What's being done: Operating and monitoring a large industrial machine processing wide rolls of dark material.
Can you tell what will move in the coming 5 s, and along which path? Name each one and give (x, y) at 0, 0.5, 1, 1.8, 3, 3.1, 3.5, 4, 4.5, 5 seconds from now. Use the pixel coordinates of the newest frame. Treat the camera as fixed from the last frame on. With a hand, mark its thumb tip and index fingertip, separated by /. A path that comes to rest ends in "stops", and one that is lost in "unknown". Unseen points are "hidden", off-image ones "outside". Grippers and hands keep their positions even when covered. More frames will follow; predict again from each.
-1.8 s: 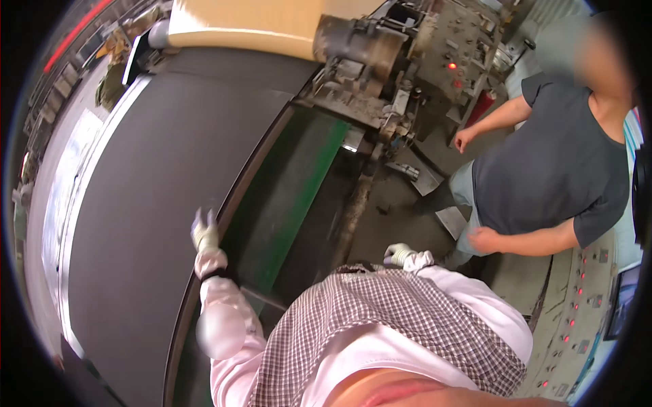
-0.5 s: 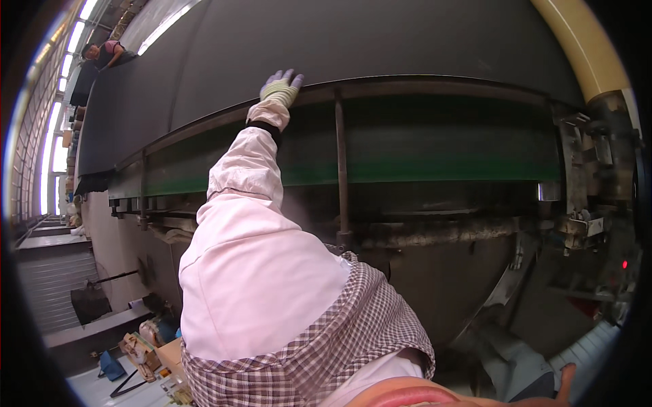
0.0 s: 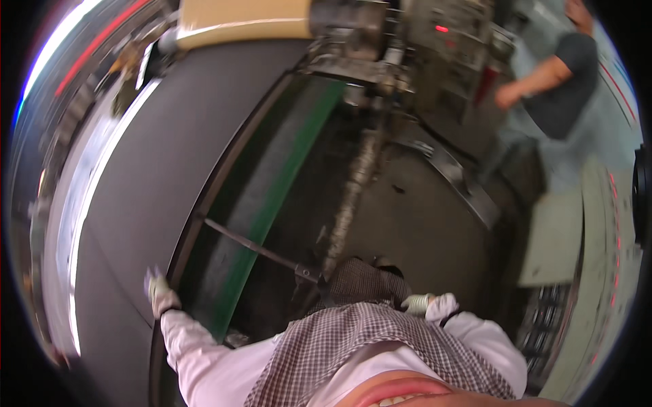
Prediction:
dark gray sheet: (110, 341) (117, 304) (124, 248) (115, 256) (133, 251) (132, 254) (180, 148) stops
dark gray sheet: hidden hidden hidden (108, 399) (108, 399) (108, 399) (122, 376) (112, 326) (111, 274) (124, 280)
left hand: (160, 268)/(149, 267) (166, 251)/(162, 249) (198, 194)/(190, 195) (166, 258)/(160, 261) (150, 292)/(145, 300) (148, 302)/(144, 312) (153, 309)/(146, 299) (148, 315)/(144, 312) (158, 286)/(152, 279) (185, 238)/(191, 220)
right hand: (402, 316)/(402, 310) (353, 281)/(354, 274) (324, 289)/(323, 279) (334, 287)/(335, 281) (341, 285)/(339, 276) (340, 284)/(339, 275) (338, 283)/(337, 272) (335, 283)/(335, 271) (326, 290)/(327, 280) (537, 259)/(546, 256)

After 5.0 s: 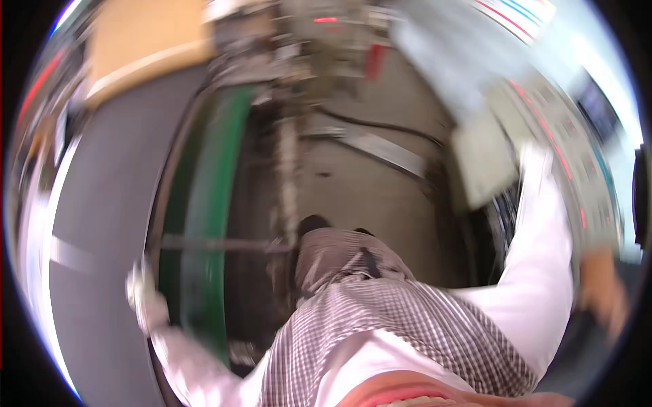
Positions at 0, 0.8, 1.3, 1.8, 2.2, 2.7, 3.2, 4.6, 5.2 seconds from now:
dark gray sheet: (102, 336) (104, 330) (97, 275) (102, 298) (104, 314) (105, 317) (102, 272) (102, 272) hidden
dark gray sheet: hidden hidden hidden hidden hidden hidden hidden (105, 369) (99, 281)
left hand: (146, 281)/(145, 258) (148, 341)/(144, 347) (150, 260)/(145, 268) (166, 181)/(152, 194) (144, 359)/(143, 370) (137, 331)/(127, 337) (157, 400)/(157, 406) (145, 370)/(141, 378) (144, 313)/(139, 321)
right hand: (472, 163)/(480, 158) (310, 260)/(311, 255) (308, 263)/(307, 256) (312, 255)/(305, 248) (311, 252)/(305, 244) (315, 246)/(310, 238) (316, 246)/(312, 238) (311, 259)/(309, 251) (307, 261)/(304, 253)

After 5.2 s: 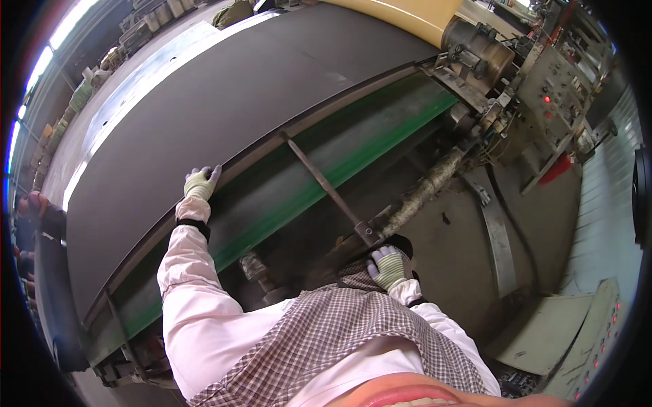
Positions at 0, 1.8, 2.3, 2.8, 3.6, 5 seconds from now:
dark gray sheet: (209, 117) (231, 108) stops
dark gray sheet: (53, 275) hidden hidden (102, 211) (141, 157) (212, 98)

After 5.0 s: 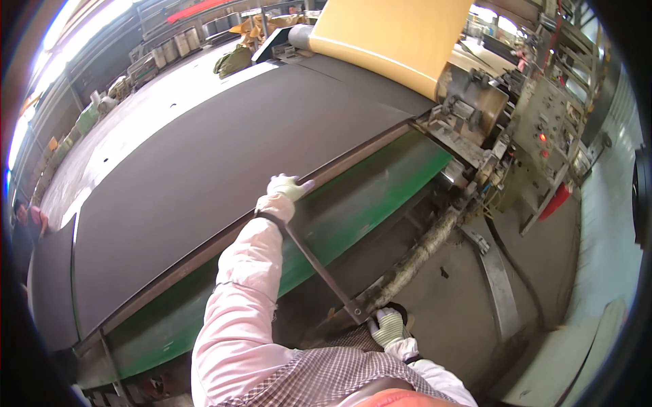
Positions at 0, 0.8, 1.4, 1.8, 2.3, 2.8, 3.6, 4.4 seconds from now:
dark gray sheet: (204, 163) (221, 160) (221, 160) (221, 160) hidden hidden hidden hidden
dark gray sheet: (51, 285) (51, 285) (51, 285) (84, 283) (93, 282) (160, 212) (204, 207) (288, 146)
left hand: (313, 185)/(297, 182) (186, 238)/(178, 238) (172, 250)/(156, 245) (169, 256)/(162, 253) (225, 216)/(215, 220) (157, 260)/(144, 258) (228, 224)/(218, 223) (342, 164)/(322, 159)
right hand: (369, 319)/(376, 317) (372, 316)/(377, 313) (385, 310)/(392, 302) (380, 316)/(383, 305) (379, 313)/(387, 305) (375, 319)/(382, 315) (370, 319)/(376, 314) (370, 321)/(375, 316)

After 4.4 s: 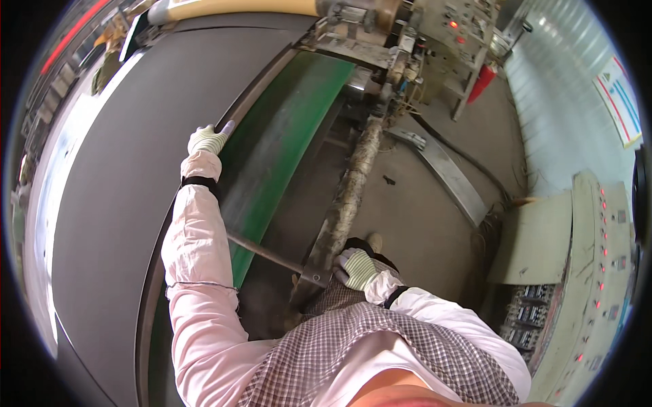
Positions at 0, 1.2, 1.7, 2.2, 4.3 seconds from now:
dark gray sheet: (132, 163) (94, 294) (167, 121) stops
dark gray sheet: hidden hidden (98, 379) (87, 336) (118, 175)
left hand: (232, 124)/(211, 129) (129, 299)/(121, 301) (136, 314)/(135, 312) (151, 251)/(148, 254) (206, 159)/(187, 158)
right hand: (336, 271)/(338, 263) (351, 251)/(350, 235) (346, 258)/(344, 246) (335, 266)/(340, 260) (334, 268)/(336, 259)

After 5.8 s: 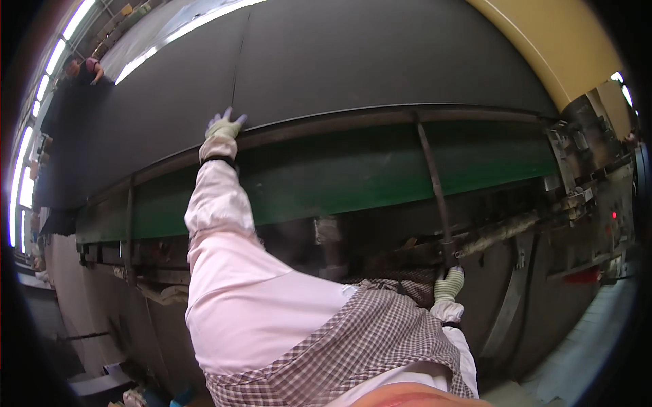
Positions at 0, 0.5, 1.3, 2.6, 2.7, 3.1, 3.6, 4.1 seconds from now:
dark gray sheet: (158, 107) (228, 77) (350, 50) (419, 36) (394, 44) (333, 58) (324, 59) (357, 56)
dark gray sheet: hidden hidden hidden hidden hidden (106, 133) (106, 133) (142, 114)
left hand: (246, 117)/(229, 108) (312, 111)/(317, 104) (361, 89)/(344, 73) (426, 108)/(408, 96) (441, 110)/(426, 99) (324, 101)/(321, 92) (311, 107)/(296, 106) (233, 121)/(213, 114)

